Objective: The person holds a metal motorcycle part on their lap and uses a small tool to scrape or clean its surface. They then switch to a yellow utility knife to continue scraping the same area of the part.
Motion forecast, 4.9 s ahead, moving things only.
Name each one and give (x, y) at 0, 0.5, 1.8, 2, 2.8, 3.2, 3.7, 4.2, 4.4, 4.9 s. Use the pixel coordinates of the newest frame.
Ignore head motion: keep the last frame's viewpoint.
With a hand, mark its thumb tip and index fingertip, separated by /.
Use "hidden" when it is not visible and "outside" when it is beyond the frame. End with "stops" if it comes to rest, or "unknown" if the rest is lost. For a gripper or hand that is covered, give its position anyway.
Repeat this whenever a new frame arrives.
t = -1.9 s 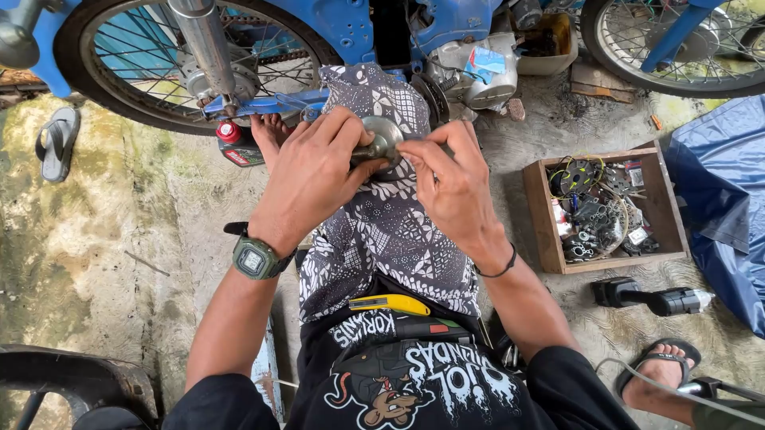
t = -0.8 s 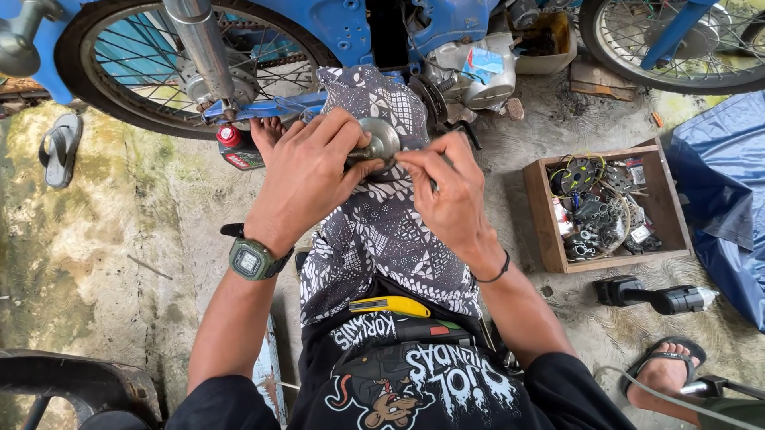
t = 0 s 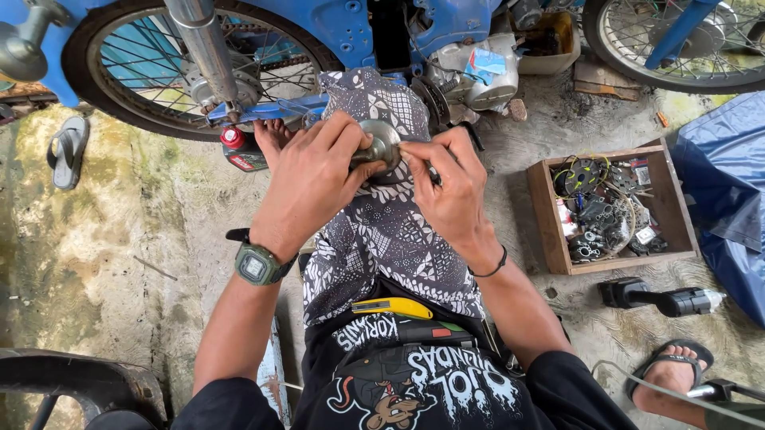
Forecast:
round metal motorcycle part with flanged pipe: (377, 145) (377, 144) (376, 143) (376, 142) (376, 138) (368, 150) (379, 165) (370, 159) (361, 163) (361, 164)
small thin scraping tool: (400, 150) (404, 157) (405, 170) (401, 170) (400, 159) (400, 161) (405, 165) (399, 149) (385, 152) (385, 159)
left hand: (384, 166)/(358, 153) (383, 167)/(362, 157) (389, 158)/(363, 153) (385, 152)/(361, 155) (373, 149)/(364, 147) (320, 166)/(363, 128) (386, 195)/(386, 120) (399, 173)/(353, 117) stops
right hand: (408, 151)/(403, 149) (410, 160)/(406, 155) (408, 170)/(402, 171) (403, 173)/(400, 170) (401, 161)/(399, 162) (405, 163)/(402, 160) (408, 169)/(403, 161) (406, 150)/(406, 144) (391, 150)/(390, 146) (393, 159)/(388, 156)

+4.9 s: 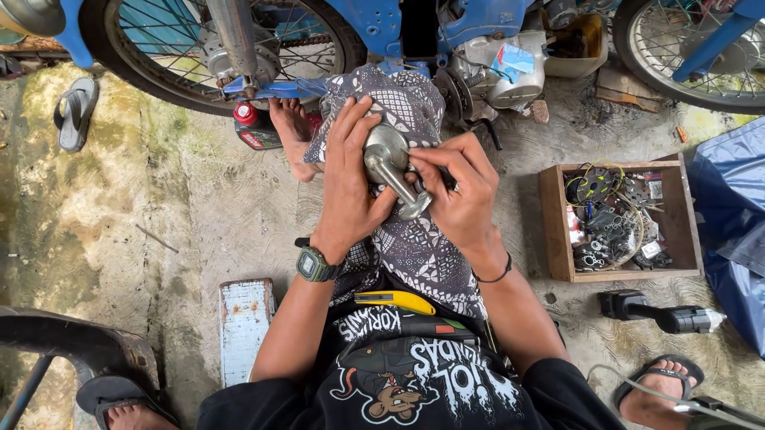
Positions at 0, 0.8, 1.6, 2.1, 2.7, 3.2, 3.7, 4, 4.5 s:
round metal motorcycle part with flanged pipe: (385, 158) (399, 151) stops
small thin scraping tool: (410, 154) (424, 158) (423, 164) (426, 150) (422, 161) (425, 143) (418, 165) (417, 164) (428, 150)
left hand: (418, 172)/(380, 113) (426, 168)/(397, 108) (427, 168)/(399, 106) (427, 168)/(399, 107) (426, 168)/(402, 105) (428, 171)/(406, 108) (424, 175)/(406, 112) (424, 175)/(409, 112) (413, 170)/(416, 113)
right hand: (418, 156)/(414, 152) (432, 157)/(426, 153) (431, 161)/(425, 159) (432, 149)/(427, 146) (429, 160)/(425, 156) (435, 148)/(429, 143) (426, 165)/(421, 160) (422, 166)/(418, 162) (430, 162)/(431, 156)

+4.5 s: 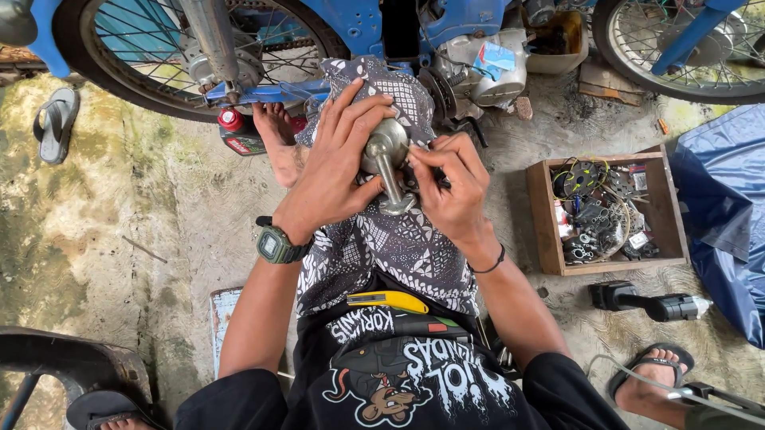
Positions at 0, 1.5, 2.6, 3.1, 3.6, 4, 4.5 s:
small thin scraping tool: (410, 149) (404, 159) (399, 163) (403, 150) (402, 160) (405, 152) (404, 151)
left hand: (395, 170)/(396, 112) (397, 172)/(395, 114) (394, 171)/(395, 112) (395, 170)/(395, 112) (398, 171)/(394, 110) (399, 169)/(385, 108) (395, 163)/(380, 105)
right hand: (412, 161)/(414, 155) (406, 170)/(407, 155) (402, 175)/(400, 157) (408, 162)/(408, 145) (406, 174)/(406, 156) (411, 162)/(410, 147) (408, 158)/(408, 146)

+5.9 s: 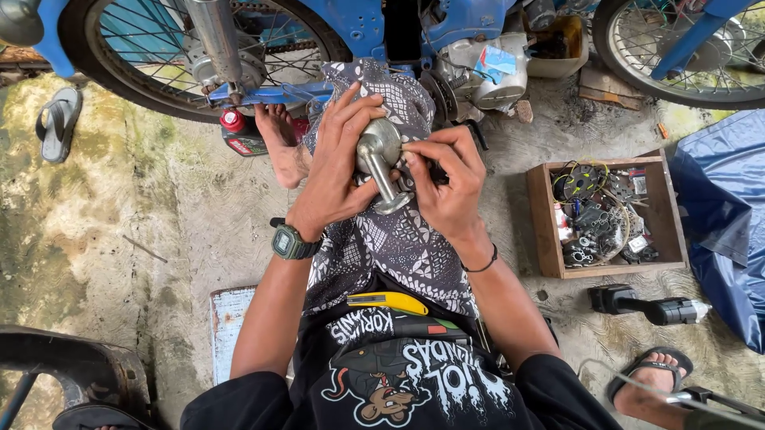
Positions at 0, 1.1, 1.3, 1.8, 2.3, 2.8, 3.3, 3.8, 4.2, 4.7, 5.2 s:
small thin scraping tool: (404, 149) (406, 142) (407, 138) (407, 139) (409, 144) (407, 133) (407, 149) (406, 143) (406, 137) (402, 129) (407, 136)
right hand: (412, 149)/(405, 146) (411, 148)/(410, 138) (414, 141)/(411, 132) (415, 146)/(413, 134) (416, 148)/(415, 139) (416, 135)/(412, 127) (415, 152)/(413, 145) (416, 138)/(411, 136) (417, 133)/(410, 130) (411, 129)/(407, 124) (413, 139)/(410, 131)

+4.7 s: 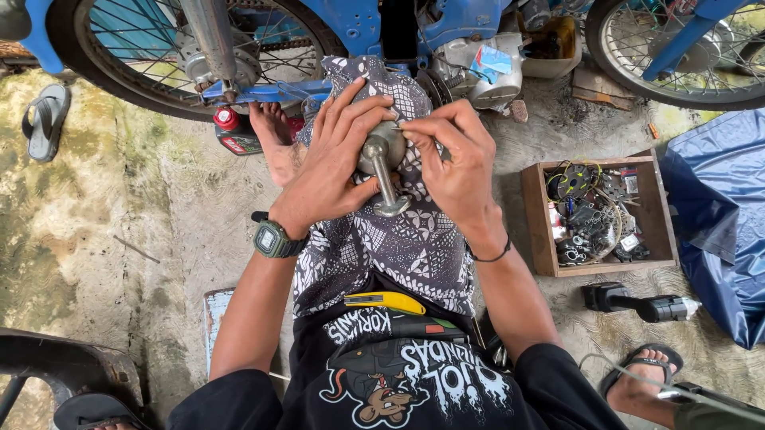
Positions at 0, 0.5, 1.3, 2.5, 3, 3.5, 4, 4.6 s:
round metal motorcycle part with flanged pipe: (381, 152) (380, 153) (371, 172) (349, 182) (351, 153) (339, 158) (354, 154) (356, 147)
small thin scraping tool: (400, 128) (405, 135) (408, 145) (390, 177) (382, 155) (377, 155) (388, 152) (393, 151)
left hand: (393, 171)/(394, 112) (394, 172)/(393, 117) (358, 195)/(384, 137) (365, 213)/(336, 152) (345, 208)/(356, 171) (327, 220)/(324, 168) (369, 239)/(358, 152) (339, 205)/(363, 127)
right hand: (409, 128)/(405, 123) (411, 138)/(408, 130) (418, 152)/(412, 141) (396, 181)/(397, 176) (385, 154)/(386, 152) (381, 157)/(381, 157) (394, 155)/(396, 155) (399, 161)/(398, 152)

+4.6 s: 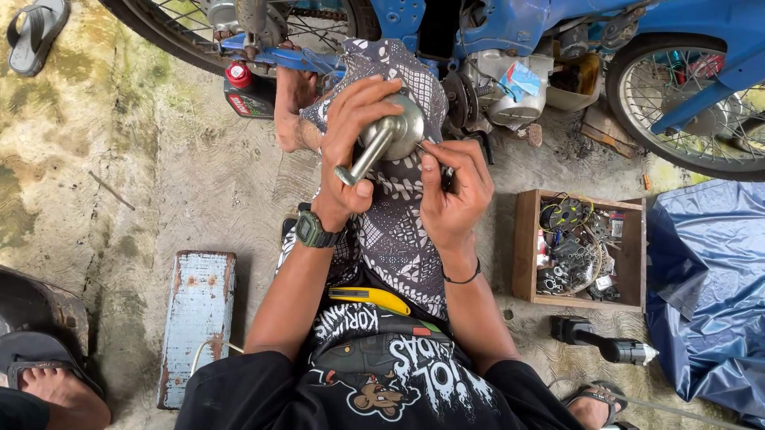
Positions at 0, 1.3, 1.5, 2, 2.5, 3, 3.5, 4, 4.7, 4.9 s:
round metal motorcycle part with flanged pipe: (391, 131) (386, 131) (385, 131) (385, 132) (383, 129) (378, 127) stops
small thin scraping tool: (422, 145) (410, 158) (410, 156) (407, 162) (416, 152) (411, 154) (394, 161) (404, 154) (405, 147) (406, 146)
left hand: (363, 188)/(399, 113) (359, 182)/(395, 116) (358, 179)/(397, 116) (355, 178)/(395, 115) (347, 167)/(391, 111) (337, 161)/(386, 105) (329, 157)/(381, 101) (331, 156)/(382, 101) (327, 151)/(380, 100) (326, 147)/(379, 97)
right hand: (427, 156)/(425, 147) (408, 165)/(417, 172) (409, 163)/(419, 172) (403, 170)/(414, 175) (412, 160)/(421, 170) (412, 160)/(410, 167) (394, 165)/(396, 170) (408, 162)/(405, 166) (404, 156)/(402, 165) (404, 154)/(403, 161)

